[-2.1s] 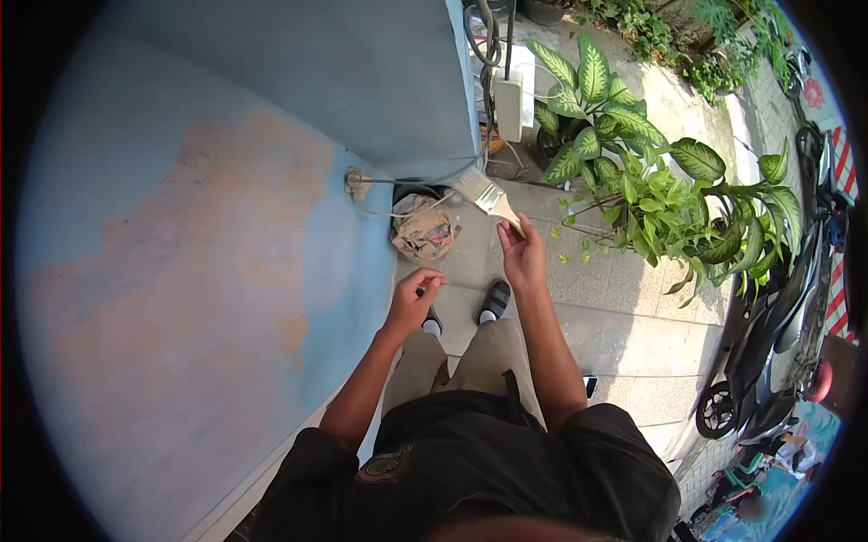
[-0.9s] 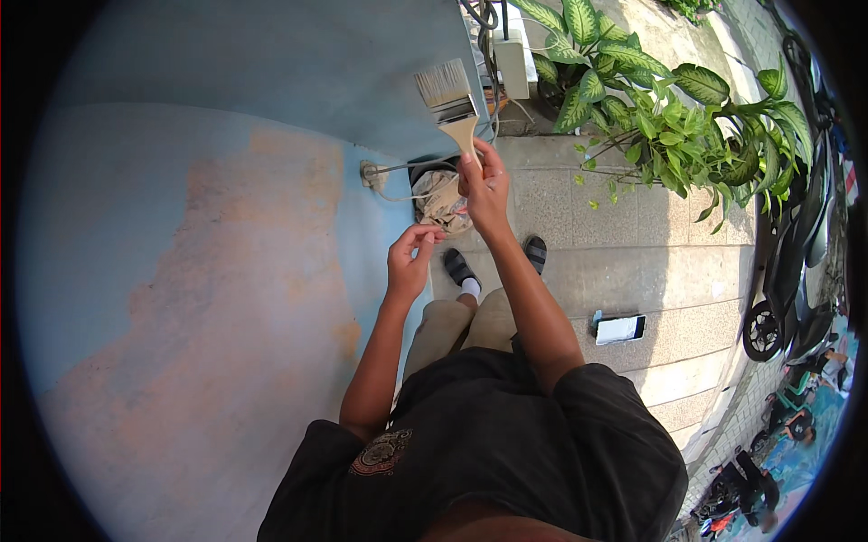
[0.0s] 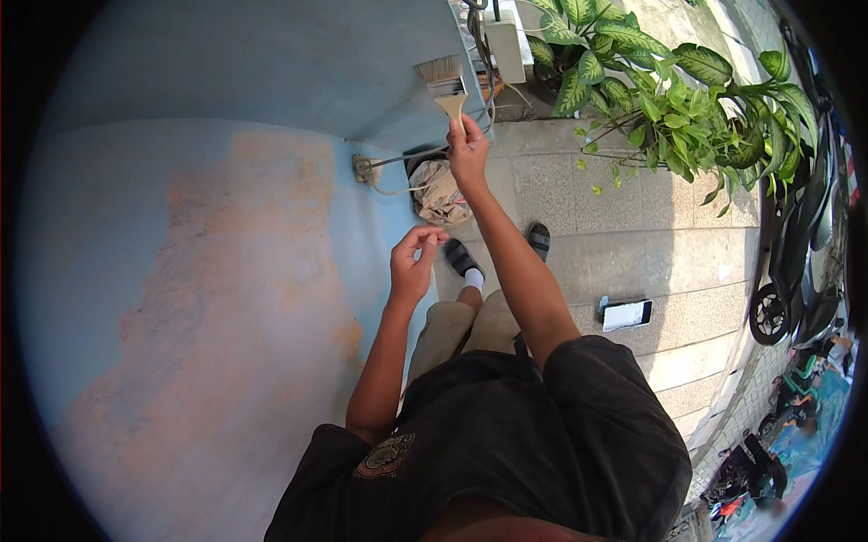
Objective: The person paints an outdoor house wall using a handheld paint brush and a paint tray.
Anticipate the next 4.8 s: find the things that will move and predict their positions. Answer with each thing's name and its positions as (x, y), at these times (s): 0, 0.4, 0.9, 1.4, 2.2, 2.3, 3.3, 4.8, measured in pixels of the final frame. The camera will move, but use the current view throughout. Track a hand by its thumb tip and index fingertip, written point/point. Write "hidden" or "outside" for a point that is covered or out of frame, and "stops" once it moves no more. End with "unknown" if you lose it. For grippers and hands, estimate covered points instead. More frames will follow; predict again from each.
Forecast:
wooden-handled paint brush: (448, 91) (448, 115) (438, 77) (467, 115) (504, 82) (512, 91) (476, 122) (496, 122)
right hand: (457, 119)/(453, 113) (445, 131)/(444, 134) (440, 117)/(439, 103) (464, 137)/(460, 133) (499, 127)/(502, 105) (506, 125)/(512, 108) (479, 159)/(478, 144) (495, 141)/(494, 136)

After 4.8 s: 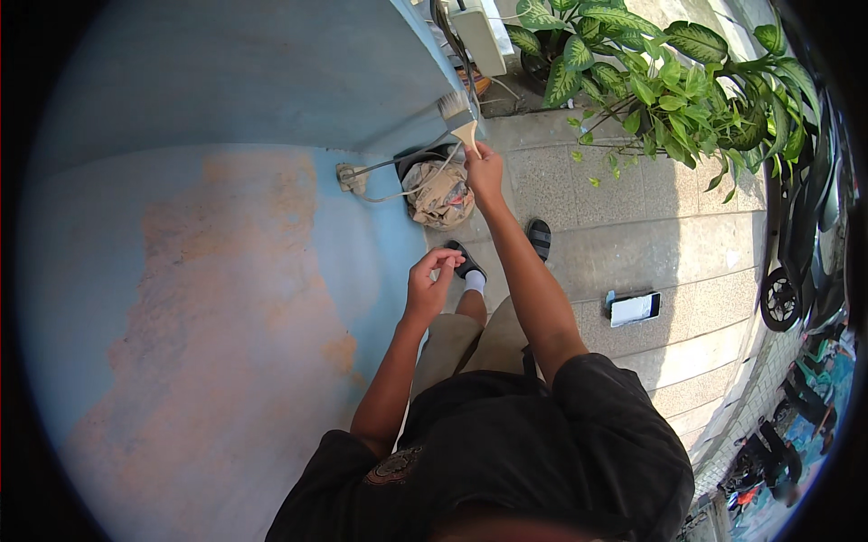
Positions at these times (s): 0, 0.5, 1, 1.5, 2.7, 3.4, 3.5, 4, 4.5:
wooden-handled paint brush: (461, 123) (393, 76) (438, 129) (360, 103) (387, 110) hidden hidden (391, 97) (380, 130)
right hand: (462, 144)/(461, 138) (425, 128)/(420, 110) (439, 149)/(441, 142) (356, 127)/(360, 131) (395, 124)/(391, 128) unknown

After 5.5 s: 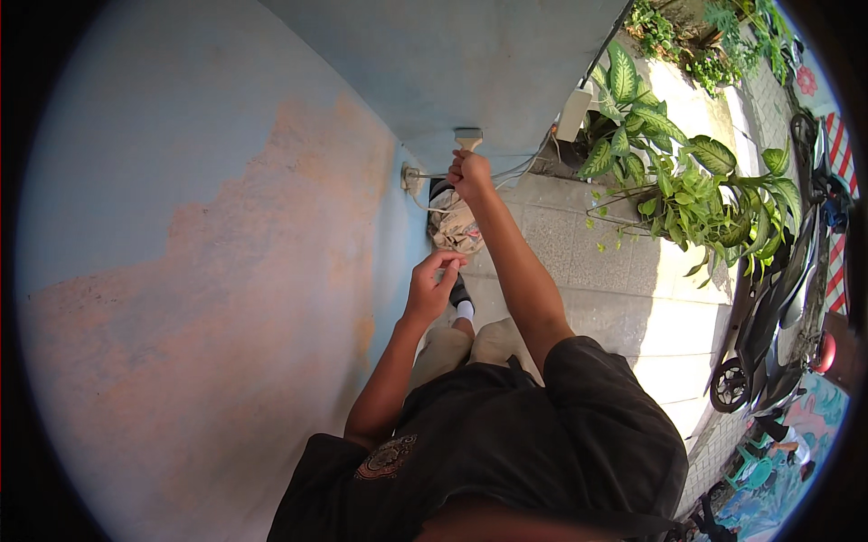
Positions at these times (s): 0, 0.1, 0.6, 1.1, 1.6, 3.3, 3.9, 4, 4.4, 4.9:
wooden-handled paint brush: (468, 140) (437, 124) (455, 125) (484, 146) (495, 54) (505, 164) (499, 155) (500, 157) (500, 148) outside
left hand: (456, 263)/(461, 259) (448, 264)/(452, 261) (452, 266)/(458, 264) (459, 265)/(464, 262) (476, 262)/(481, 261) (479, 260)/(484, 257) (475, 261)/(481, 258) (477, 260)/(483, 258) (482, 256)/(487, 253) (474, 239)/(472, 232)
right hand: (461, 148)/(453, 150) (425, 143)/(420, 143) (458, 148)/(451, 155) (478, 155)/(469, 162) (508, 93)/(486, 107) (508, 177)/(496, 186) (502, 177)/(491, 187) (506, 180)/(494, 189) (489, 159)/(483, 160) (393, 60)/(372, 78)

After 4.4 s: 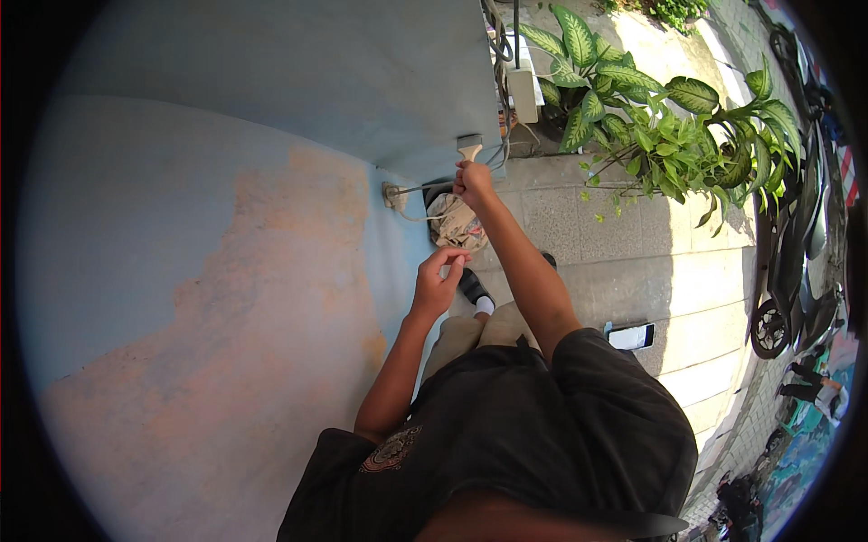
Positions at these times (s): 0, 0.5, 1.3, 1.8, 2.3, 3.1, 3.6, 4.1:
wooden-handled paint brush: (469, 148) (281, 69) (453, 179) (365, 126) (358, 80) (349, 132) (488, 163) (511, 161)
left hand: (461, 258)/(466, 255) (445, 246)/(444, 238) (428, 257)/(434, 252) (415, 261)/(418, 259) (421, 257)/(427, 253) (415, 251)/(421, 246) (450, 276)/(453, 270) (435, 260)/(438, 252)
right hand: (461, 161)/(456, 163) (298, 127)/(292, 144) (451, 186)/(446, 195) (362, 159)/(358, 158) (367, 113)/(362, 125) (369, 176)/(370, 186) (515, 197)/(514, 208) (538, 190)/(534, 193)

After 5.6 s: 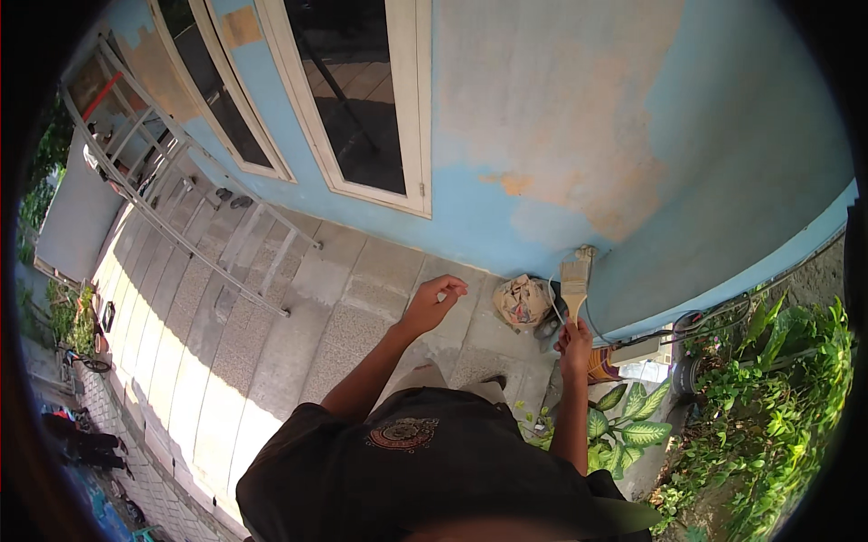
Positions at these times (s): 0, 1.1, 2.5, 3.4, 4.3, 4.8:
wooden-handled paint brush: (574, 290) (568, 378) (510, 467) (467, 482) (374, 476) (383, 464)
left hand: (458, 291)/(464, 287) (450, 409)/(456, 405) (402, 472)/(409, 468) (360, 495)/(366, 491) (291, 478)/(295, 474) (307, 482)/(309, 478)
right hand: (570, 319)/(565, 316) (565, 407)/(562, 399) (518, 487)/(520, 479) (480, 500)/(484, 492) (396, 489)/(401, 480) (405, 472)/(407, 465)

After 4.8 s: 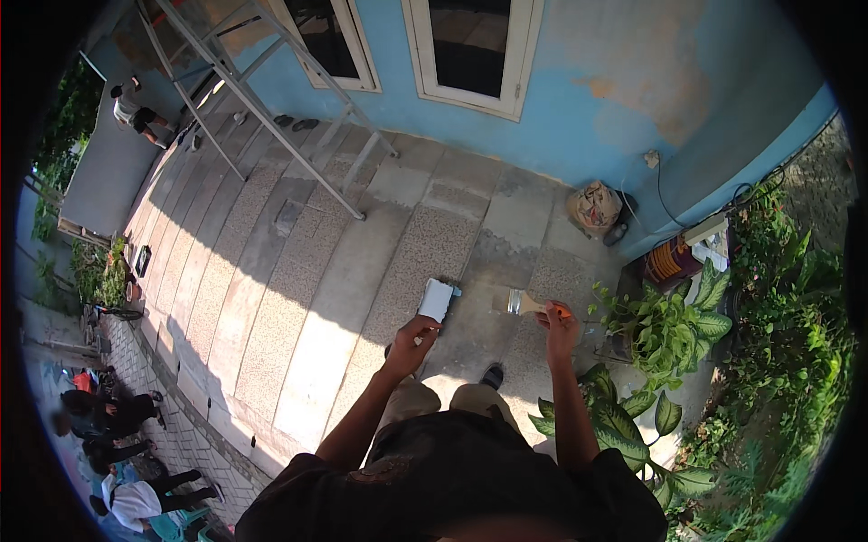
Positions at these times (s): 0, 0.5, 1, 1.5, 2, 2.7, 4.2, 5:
wooden-handled paint brush: (522, 302) (457, 312) (432, 314) (432, 310) (434, 312) stops
left hand: (435, 333)/(438, 327) (407, 331)/(411, 326) (420, 354)/(422, 349) stops
right hand: (550, 304)/(546, 302) (472, 314)/(473, 313) (436, 312)/(438, 310) (434, 311)/(437, 308) (437, 312)/(441, 310) (442, 315)/(445, 315) (431, 320)/(432, 316) (435, 321)/(436, 318)

